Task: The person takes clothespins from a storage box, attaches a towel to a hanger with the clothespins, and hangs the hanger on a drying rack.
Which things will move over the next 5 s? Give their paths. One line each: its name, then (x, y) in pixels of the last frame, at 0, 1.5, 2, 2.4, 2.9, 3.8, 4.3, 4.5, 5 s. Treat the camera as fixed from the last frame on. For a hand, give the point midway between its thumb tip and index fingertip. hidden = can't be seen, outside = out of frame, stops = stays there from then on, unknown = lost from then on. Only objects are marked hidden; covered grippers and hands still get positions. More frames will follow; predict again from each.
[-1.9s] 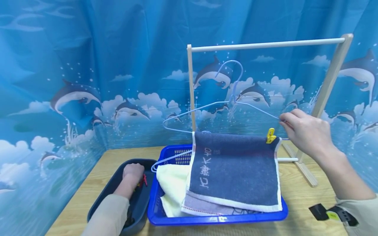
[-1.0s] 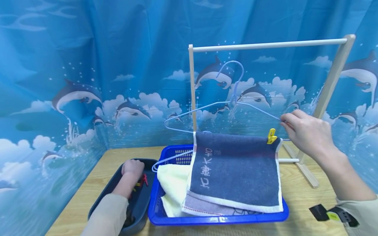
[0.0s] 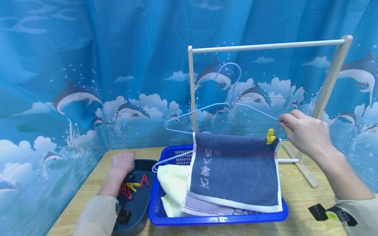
yellow clothespin: hidden (140, 147) (140, 141) (146, 140) (157, 138) (184, 134) (191, 135) (193, 134) (195, 135)
left hand: (131, 164) (138, 148) (142, 141) (148, 140) (159, 139) (184, 133) (191, 132) (193, 132) (196, 133)

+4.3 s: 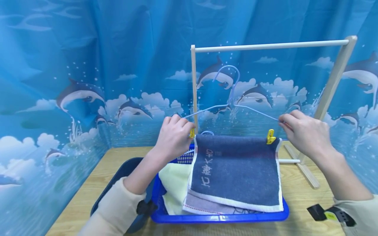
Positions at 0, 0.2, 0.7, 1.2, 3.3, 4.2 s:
yellow clothespin: (270, 137) (271, 137) (272, 137) (270, 133) (267, 128) (270, 133)
right hand: (279, 124) (280, 124) (281, 123) (278, 120) (279, 113) (280, 117)

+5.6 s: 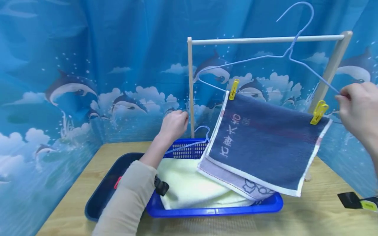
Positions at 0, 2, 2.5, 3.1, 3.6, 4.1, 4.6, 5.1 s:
light blue wire hanger: (288, 56) (327, 66) (327, 68) (327, 71) stops
navy towel with white trim: (266, 143) (310, 131) (311, 133) (313, 135) (319, 132) stops
yellow clothespin: (319, 113) (351, 115) (351, 117) (352, 120) (355, 120) stops
yellow clothespin: (234, 90) (283, 88) (285, 91) (288, 94) stops
left hand: (188, 118) (196, 118) (196, 118) (196, 118) (195, 120) (194, 122) (178, 131) (162, 150)
right hand: (345, 93) outside unknown

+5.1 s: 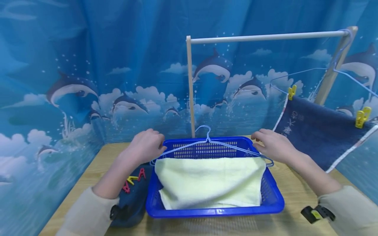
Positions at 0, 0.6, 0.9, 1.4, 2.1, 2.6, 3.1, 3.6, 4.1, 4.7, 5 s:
light blue wire hanger: (209, 140) (208, 141) (208, 140) (208, 140) (209, 137) (210, 131) (212, 123) (218, 116) (222, 107) (219, 107) (215, 111)
pale yellow towel: (211, 182) (211, 182) (211, 182) (211, 182) (211, 182) (211, 182) (212, 181) (213, 177) (213, 171) (215, 170) (216, 169)
left hand: (162, 151) (152, 177) (152, 182) (154, 182) stops
right hand: (252, 144) (247, 151) (250, 154) (253, 154) (255, 153) (258, 152) (261, 145) (266, 142) (271, 132) (274, 127) (274, 125)

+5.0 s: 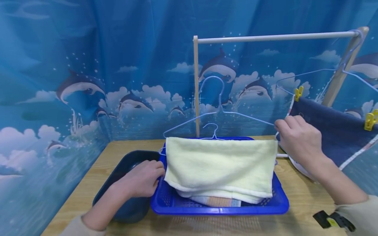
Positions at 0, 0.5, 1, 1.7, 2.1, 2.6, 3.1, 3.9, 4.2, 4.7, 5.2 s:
light blue wire hanger: (220, 111) (216, 117) (225, 106) (242, 93) (250, 85) (247, 88) (248, 89) (246, 93) (245, 96) stops
pale yellow towel: (221, 168) (220, 169) (219, 168) (221, 158) (227, 149) (227, 150) (227, 152) (225, 154) stops
left hand: (160, 181) (161, 180) (161, 181) (159, 179) (158, 180) (159, 176) (145, 155) (144, 149) (145, 148) (152, 162) (152, 173)
right hand: (280, 125) (277, 125) (276, 126) (290, 119) (301, 118) (298, 120) (298, 122) (294, 126) stops

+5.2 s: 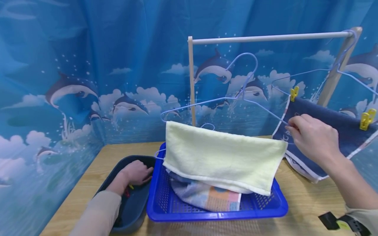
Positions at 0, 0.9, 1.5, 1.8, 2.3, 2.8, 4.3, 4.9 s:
red clothespin: hidden hidden hidden hidden hidden (138, 146) (143, 130) (152, 129)
left hand: (148, 177) (145, 178) (146, 175) (145, 174) (145, 164) (144, 153) (144, 137) (153, 138)

